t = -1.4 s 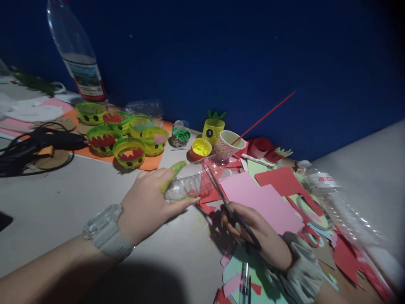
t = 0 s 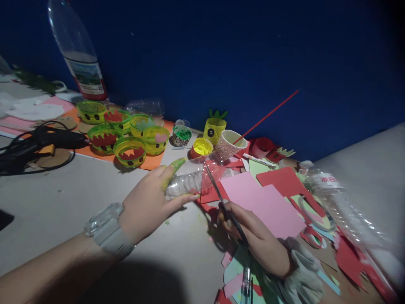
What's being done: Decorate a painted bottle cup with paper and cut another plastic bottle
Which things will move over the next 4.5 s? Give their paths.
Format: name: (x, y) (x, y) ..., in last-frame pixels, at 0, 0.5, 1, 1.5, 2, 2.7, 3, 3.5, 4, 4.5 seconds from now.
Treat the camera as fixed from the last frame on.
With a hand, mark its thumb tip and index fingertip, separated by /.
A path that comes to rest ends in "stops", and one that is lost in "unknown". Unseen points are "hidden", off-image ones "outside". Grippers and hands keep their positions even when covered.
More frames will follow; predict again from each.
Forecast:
right hand: (224, 215)/(227, 227) (224, 215)/(226, 228) (224, 213)/(226, 228) (224, 214)/(229, 228) (224, 216)/(230, 232) (232, 219)/(226, 227) (225, 223)/(221, 228) (227, 221)/(226, 231) (223, 222)/(226, 230) (224, 216)/(221, 227)

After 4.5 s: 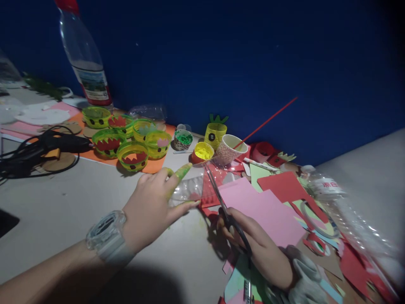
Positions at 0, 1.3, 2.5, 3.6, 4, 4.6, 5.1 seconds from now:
clear plastic bottle: (200, 182) (194, 178) (193, 177) (195, 176) (196, 175) (197, 179) (197, 180)
left hand: (196, 201)/(184, 170) (191, 188)/(177, 171) (191, 190)/(174, 164) (191, 191)/(182, 163) (194, 191)/(180, 163) (195, 193)/(181, 165) (195, 194)/(182, 167)
right hand: (225, 221)/(222, 232) (225, 223)/(229, 234) (228, 223)/(234, 234) (227, 223)/(234, 239) (226, 222)/(230, 233) stops

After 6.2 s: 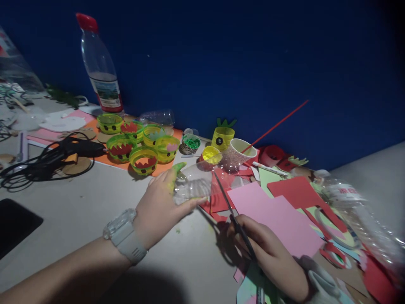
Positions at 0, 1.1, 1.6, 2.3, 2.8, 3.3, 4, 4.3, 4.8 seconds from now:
left hand: (203, 197)/(185, 165) (204, 200)/(190, 171) (204, 200)/(189, 172) (204, 199)/(189, 173) (203, 197)/(189, 169) (195, 195)/(186, 170) (195, 196)/(189, 167) (198, 197)/(189, 167) (205, 202)/(190, 168)

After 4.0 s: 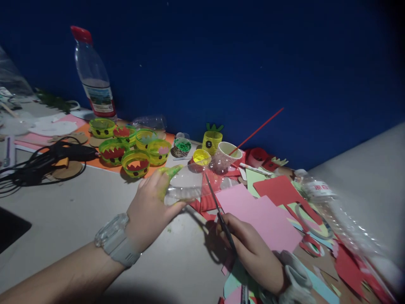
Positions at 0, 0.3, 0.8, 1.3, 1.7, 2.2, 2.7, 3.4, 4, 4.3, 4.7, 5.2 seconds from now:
left hand: (185, 195)/(179, 168) (188, 196)/(180, 168) (194, 200)/(180, 170) (195, 198)/(186, 170) (195, 198)/(183, 171) (193, 197)/(182, 170) (194, 198)/(181, 171) (194, 197)/(180, 170) (196, 202)/(186, 174) (195, 200)/(186, 172) (193, 198)/(184, 170) (192, 197)/(182, 169)

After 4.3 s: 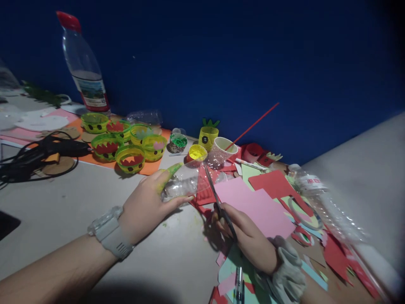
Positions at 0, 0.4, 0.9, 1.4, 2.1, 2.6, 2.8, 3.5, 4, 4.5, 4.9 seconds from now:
right hand: (218, 214)/(217, 226) (218, 215)/(222, 228) (219, 213)/(224, 228) (219, 213)/(224, 227) (224, 218)/(216, 222) (221, 213)/(214, 222) (222, 214)/(213, 219) (219, 214)/(220, 228) (224, 219)/(213, 223) unknown

